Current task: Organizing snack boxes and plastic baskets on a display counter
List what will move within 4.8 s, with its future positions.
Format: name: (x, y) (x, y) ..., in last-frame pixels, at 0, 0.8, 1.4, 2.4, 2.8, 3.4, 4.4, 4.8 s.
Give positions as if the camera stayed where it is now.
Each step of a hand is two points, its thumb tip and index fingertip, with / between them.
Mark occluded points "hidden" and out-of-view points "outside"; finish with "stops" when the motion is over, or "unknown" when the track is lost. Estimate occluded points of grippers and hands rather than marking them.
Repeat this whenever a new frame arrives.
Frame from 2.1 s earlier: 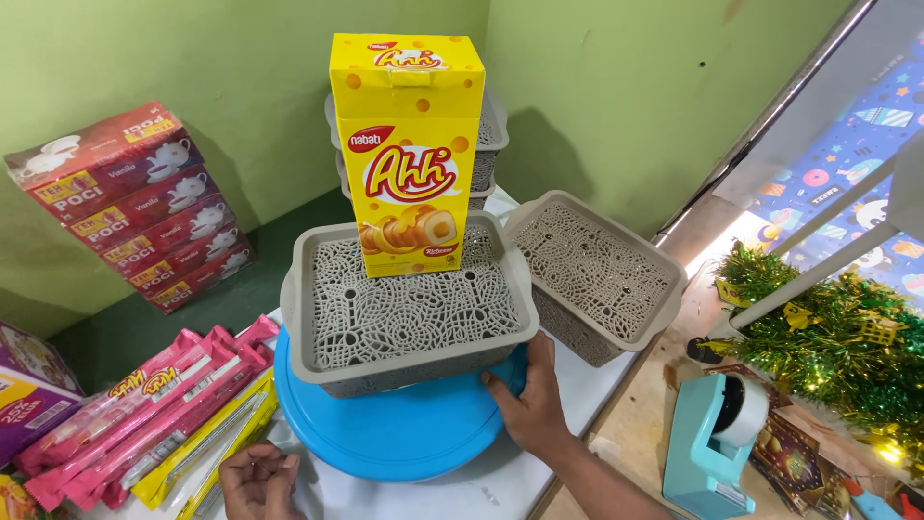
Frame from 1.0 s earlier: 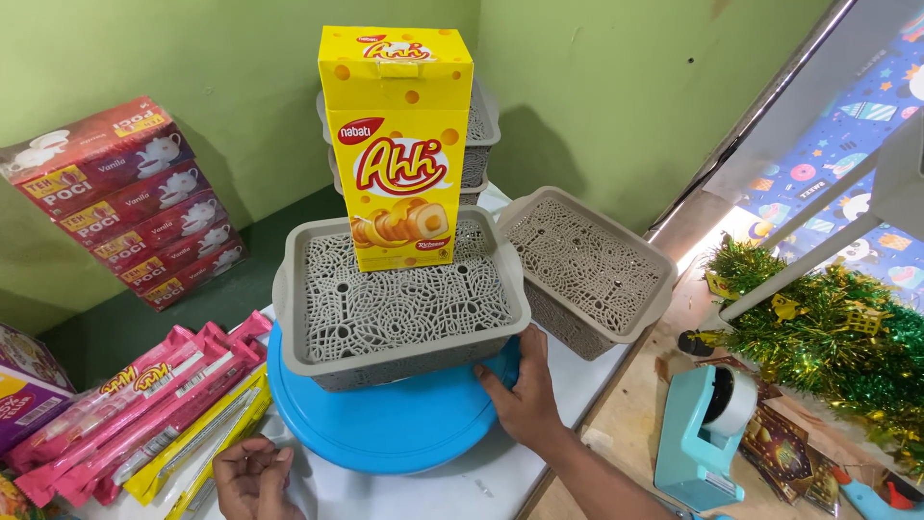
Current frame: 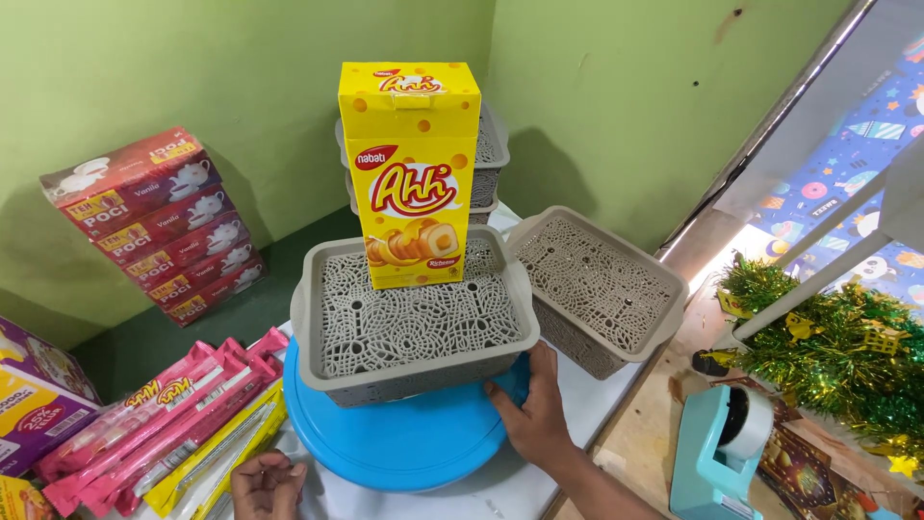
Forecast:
left hand: (303, 464)/(277, 459) (303, 466)/(277, 461) (308, 468)/(277, 462) (307, 469)/(277, 462) (308, 469)/(279, 462) (323, 470)/(291, 461) (198, 463)/(177, 447) (293, 478)/(260, 465)

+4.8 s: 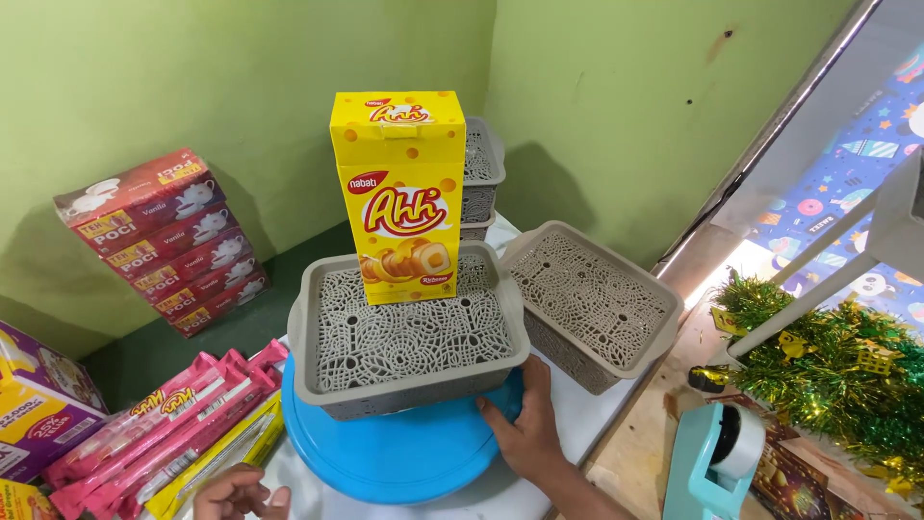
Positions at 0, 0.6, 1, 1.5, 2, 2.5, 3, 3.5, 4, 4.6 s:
left hand: (290, 487)/(259, 473) (328, 497)/(309, 486) (328, 501)/(307, 489) (325, 496)/(302, 486) (322, 496)/(296, 484) (318, 497)/(288, 483) (319, 487)/(296, 480) (320, 477)/(302, 470) (325, 473)/(297, 446) (255, 476)/(237, 444)

